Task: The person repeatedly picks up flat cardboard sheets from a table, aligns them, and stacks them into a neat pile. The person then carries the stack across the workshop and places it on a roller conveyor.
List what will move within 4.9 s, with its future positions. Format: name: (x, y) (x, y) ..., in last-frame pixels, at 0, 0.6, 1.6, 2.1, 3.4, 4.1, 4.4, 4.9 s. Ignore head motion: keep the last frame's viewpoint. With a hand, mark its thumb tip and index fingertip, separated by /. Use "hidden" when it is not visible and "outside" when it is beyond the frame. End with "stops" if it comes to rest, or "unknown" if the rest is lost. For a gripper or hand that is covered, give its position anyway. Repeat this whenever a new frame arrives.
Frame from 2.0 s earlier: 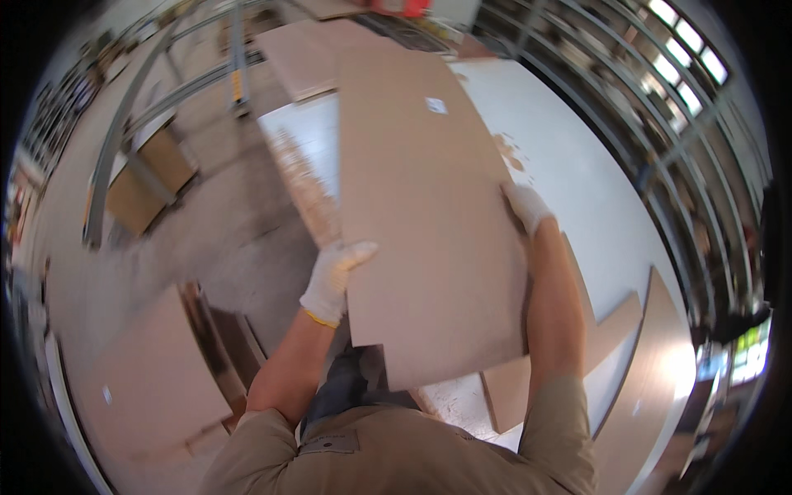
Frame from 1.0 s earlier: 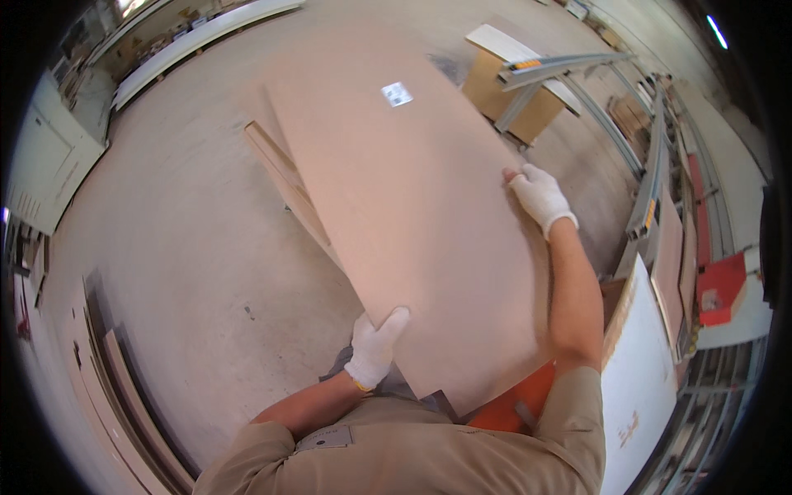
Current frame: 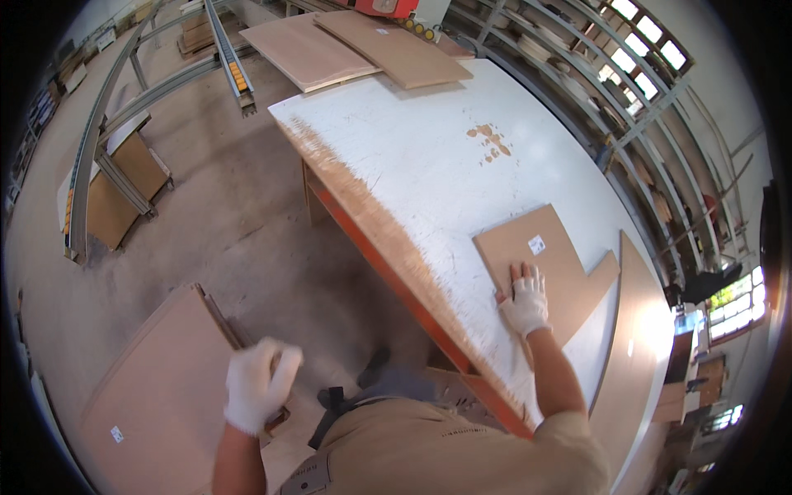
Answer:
long brown board with white label: (394, 49) (426, 68) (385, 160) (163, 309) (170, 415) (160, 424) (143, 431) (165, 412)
left hand: (291, 353)/(287, 357) (426, 109)/(429, 120) (393, 284)/(392, 278) (324, 408)/(318, 398) (160, 464)/(162, 470) (102, 434)/(100, 443) (104, 436)/(99, 446) (109, 436)/(102, 442)
right hand: (499, 293)/(516, 267) (517, 303)/(527, 278) (454, 140)/(455, 142) (198, 188)/(198, 184) (162, 368)/(142, 356) (84, 404)/(90, 396) (83, 394)/(89, 392) (161, 190)/(165, 195)

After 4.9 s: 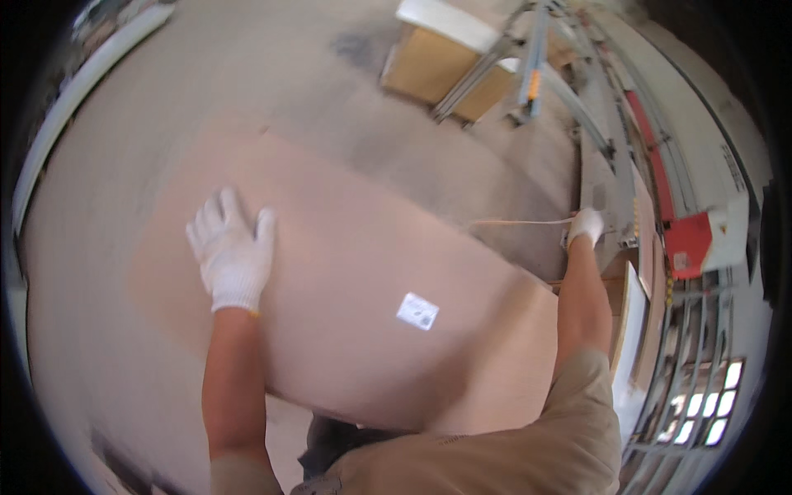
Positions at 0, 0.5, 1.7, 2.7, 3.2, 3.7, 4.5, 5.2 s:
long brown board with white label: (365, 291) (386, 299) (402, 251) (402, 251) (402, 251) (402, 251) hidden hidden
brown board with two notched corners: hidden (668, 345) (606, 439) (627, 439) stops
wide brown board with white label: hidden hidden (680, 358) (661, 385) (635, 392) (599, 339) (494, 339) (533, 320)
L-shaped brown board: hidden hidden hidden (661, 230) (661, 230) (661, 230) (661, 230) (641, 286)
thin edge banding strip: (520, 223) (477, 179) hidden hidden hidden hidden hidden hidden
left hand: (263, 215)/(226, 193) (356, 410)/(353, 392) (594, 431)/(584, 419) (625, 375)/(619, 370) (576, 411)/(571, 401) (536, 415)/(528, 397) (475, 432)/(453, 437) (630, 369)/(619, 368)
right hand: (572, 205)/(564, 205) (515, 285)/(515, 284) (565, 493)/outside (630, 406)/(628, 403) (623, 390)/(616, 393) (662, 295)/(651, 288) (519, 347)/(518, 333) (635, 371)/(634, 369)

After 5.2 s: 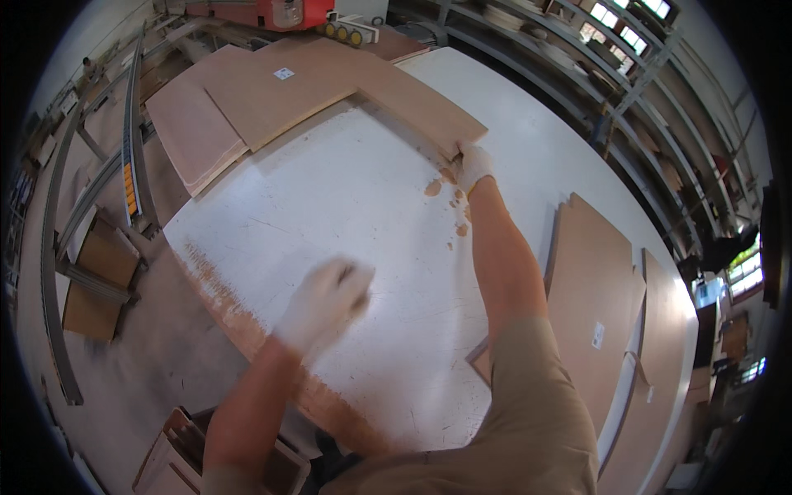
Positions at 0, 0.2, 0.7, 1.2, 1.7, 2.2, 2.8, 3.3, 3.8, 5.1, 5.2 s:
L-shaped brown board: (316, 84) (285, 98) (305, 162) (164, 171) outside outside (185, 480) stops
L-shaped brown board: hidden hidden hidden hidden hidden (224, 47) (224, 47) (224, 47) (303, 73) (104, 337) (95, 400)
left hand: (369, 268)/(361, 286) (349, 169)/(357, 178) (371, 340)/(373, 328) (308, 471)/(300, 438) outside outside (361, 443)/(351, 434) (344, 223)/(335, 226) (381, 106)/(393, 108) (328, 476)/(324, 444) outside/(283, 475)
right hand: (458, 142)/(454, 143) (405, 201)/(400, 194) (386, 179)/(392, 187) (206, 236)/(228, 235) outside outside (560, 423)/(568, 402) (550, 415)/(562, 395) (514, 412)/(523, 392) (236, 308)/(259, 298) (178, 356)/(200, 339)

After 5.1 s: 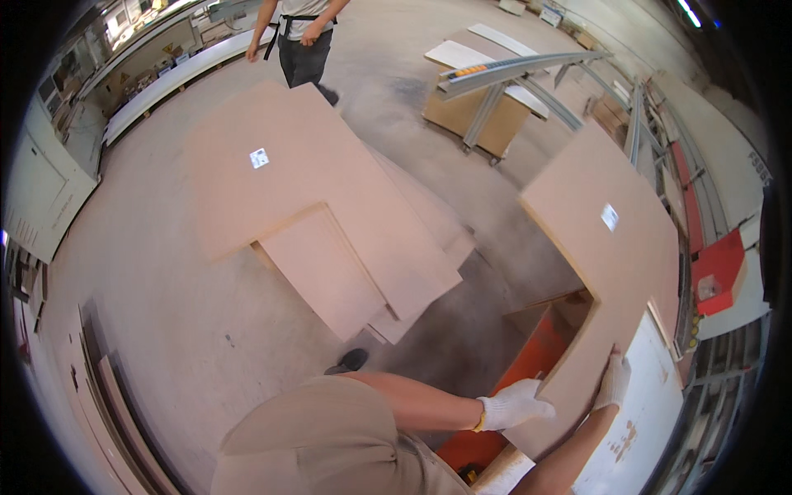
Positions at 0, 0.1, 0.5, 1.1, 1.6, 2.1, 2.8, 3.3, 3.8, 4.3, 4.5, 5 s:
L-shaped brown board: (613, 235) (569, 193) (338, 160) (318, 174) hidden hidden hidden hidden hidden (295, 155) (295, 155) hidden
wide L-shaped brown board: hidden hidden hidden hidden hidden hidden (668, 411) (659, 374) (612, 411) (591, 380) (514, 334) (294, 244)
left hand: (553, 413)/(555, 405) (543, 392)/(548, 379) (430, 313)/(435, 298) (394, 324)/(382, 325) (409, 377)/(398, 347) outside (599, 439)/(587, 434) (630, 364)/(627, 363) (552, 381)/(552, 381) (468, 429)/(476, 410) (375, 437)/(384, 415) (258, 373)/(267, 360)
right hand: (618, 343)/(606, 349) (604, 303)/(597, 312) (426, 197)/(448, 210) (449, 287)/(462, 262) outside outside outside outside (618, 449)/(608, 452) (647, 437)/(637, 434) (643, 325)/(641, 320) (398, 168)/(412, 170)

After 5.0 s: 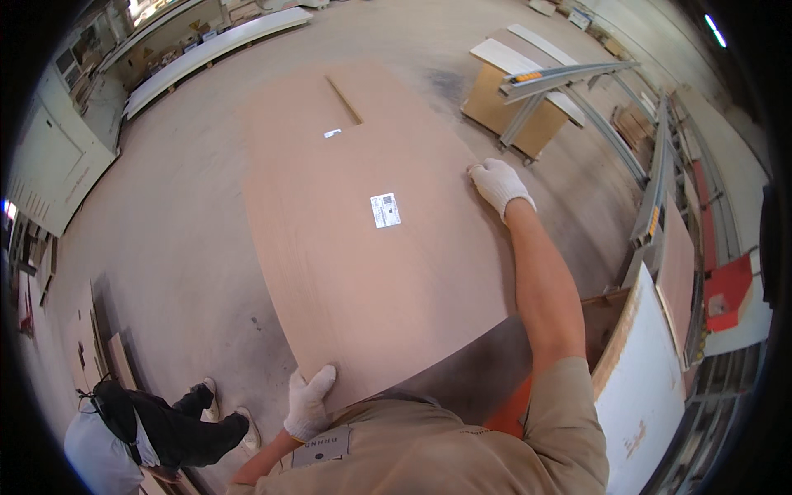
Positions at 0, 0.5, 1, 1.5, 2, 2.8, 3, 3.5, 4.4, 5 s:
wide L-shaped brown board: (377, 235) (356, 191) (364, 188) (464, 175) stops
L-shaped brown board: hidden hidden hidden (704, 368) (704, 368) (704, 368) (704, 368) (665, 413) (683, 390) (664, 305)
left hand: (329, 368)/(335, 354) (248, 237)/(255, 244) (254, 168)/(265, 171) (359, 159)/(355, 158) (626, 302)/(631, 280) (659, 333)/(645, 330) (653, 384)/(636, 389) (638, 420)/(640, 417) (585, 391)/(580, 398) (528, 422)/(527, 420)
right hand: (474, 168)/(481, 171) (489, 282)/(502, 256) (511, 281)/(533, 271) (509, 245)/(529, 234) outside outside outside (540, 494)/outside (626, 386)/(617, 384) (617, 368)/(609, 376)

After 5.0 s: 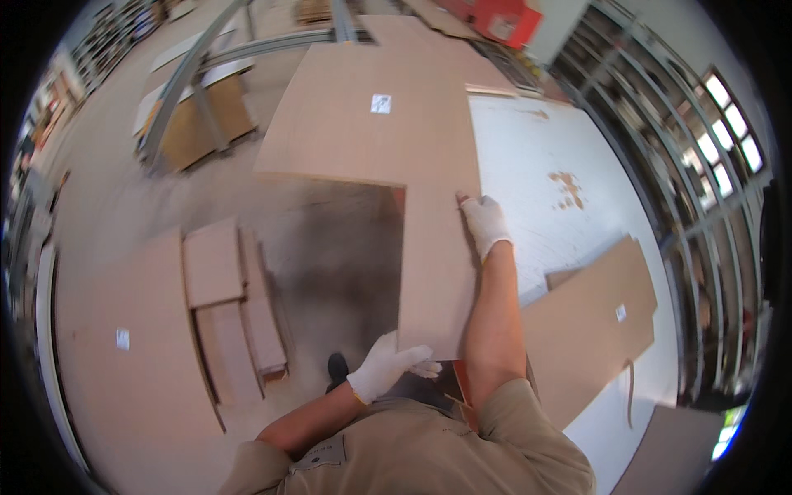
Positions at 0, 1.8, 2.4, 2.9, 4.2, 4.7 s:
L-shaped brown board: (390, 130) (229, 259) (229, 259) (229, 259) (229, 259) hidden
long brown board with notched corner: hidden (555, 110) (567, 139) (544, 171) (168, 374) (122, 354)
left hand: (429, 350)/(435, 339) (464, 237)/(456, 237) (546, 171)/(547, 172) (512, 271)/(516, 266) (230, 416)/(220, 386) (269, 446)/(287, 452)
right hand: (466, 198)/(474, 205) (559, 337)/(576, 320) (550, 347)/(565, 339) (589, 222)/(589, 235) (237, 173)/(249, 171) (231, 304)/(231, 302)

